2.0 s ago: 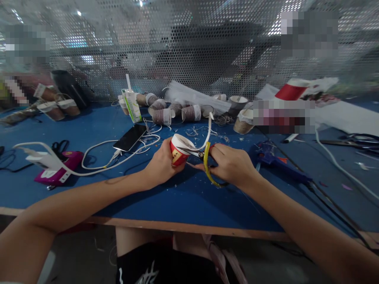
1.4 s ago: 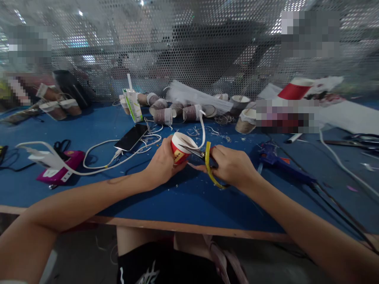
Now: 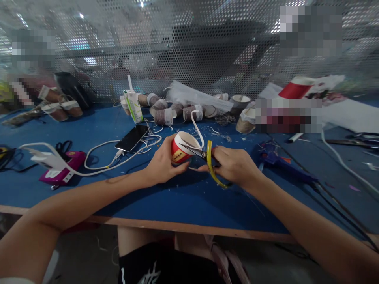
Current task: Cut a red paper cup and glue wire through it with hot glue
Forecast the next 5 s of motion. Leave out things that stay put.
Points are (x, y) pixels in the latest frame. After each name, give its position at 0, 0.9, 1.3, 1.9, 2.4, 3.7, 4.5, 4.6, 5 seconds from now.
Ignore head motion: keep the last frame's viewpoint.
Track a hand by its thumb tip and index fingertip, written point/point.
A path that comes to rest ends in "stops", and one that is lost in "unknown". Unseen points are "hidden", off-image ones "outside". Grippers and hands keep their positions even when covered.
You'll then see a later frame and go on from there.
white paper rim strip: (198, 129) (196, 135) (195, 137) (184, 132) (181, 130) hidden hidden hidden hidden

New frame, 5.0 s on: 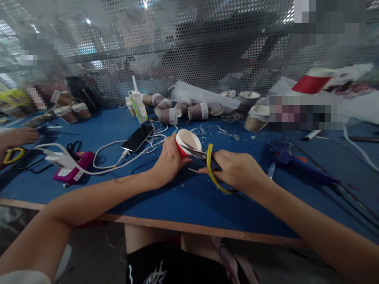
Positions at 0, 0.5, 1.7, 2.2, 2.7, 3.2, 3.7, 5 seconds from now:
red paper cup: (188, 144) (188, 143) (189, 145) (190, 146) (187, 144) (179, 137) (175, 133) (192, 153)
yellow and red handled scissors: (208, 159) (209, 158) (208, 157) (208, 157) (217, 151) (227, 143) (216, 154) (218, 149)
left hand: (193, 157)/(181, 132) (192, 156)/(181, 132) (188, 155)/(184, 136) (189, 155)/(184, 137) (191, 153)/(180, 137) (186, 145)/(176, 130) (182, 144)/(170, 127) (196, 166)/(185, 147)

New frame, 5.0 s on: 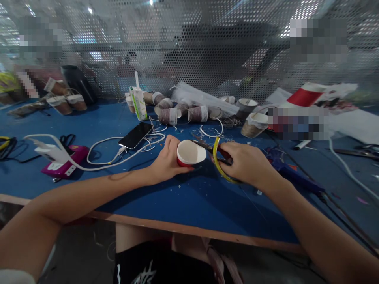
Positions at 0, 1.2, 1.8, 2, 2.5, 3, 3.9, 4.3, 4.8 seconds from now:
yellow and red handled scissors: (216, 152) (214, 153) (215, 154) (215, 154) (223, 145) (217, 151) (222, 146) (219, 150) (218, 150)
left hand: (193, 168)/(184, 148) (193, 168)/(184, 148) (194, 170)/(188, 148) (194, 171)/(189, 148) (193, 167)/(190, 143) (192, 168)/(192, 144) (192, 171)/(194, 144) stops
right hand: (217, 158)/(221, 157) (210, 156)/(219, 163) (214, 157)/(220, 160) (214, 158)/(220, 162) (214, 148)/(231, 154) (213, 155)/(226, 161) (214, 150)/(229, 155) (215, 156)/(226, 158) (218, 154)/(229, 158)

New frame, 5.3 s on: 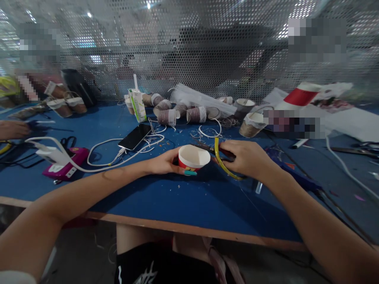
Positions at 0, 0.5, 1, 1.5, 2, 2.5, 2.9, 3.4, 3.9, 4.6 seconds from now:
right hand: (214, 156)/(224, 157) (214, 157)/(223, 156) (217, 156)/(222, 157) (215, 155)/(224, 157) (217, 156)/(228, 158) (219, 157)/(226, 157) stops

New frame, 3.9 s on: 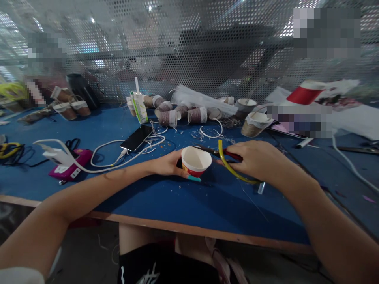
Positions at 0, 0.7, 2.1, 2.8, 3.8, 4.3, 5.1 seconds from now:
right hand: (221, 158)/(230, 160) (221, 159)/(231, 160) (224, 159)/(226, 160) (221, 158)/(223, 159) (221, 159)/(230, 161) (223, 159)/(225, 158) (221, 158)/(221, 159)

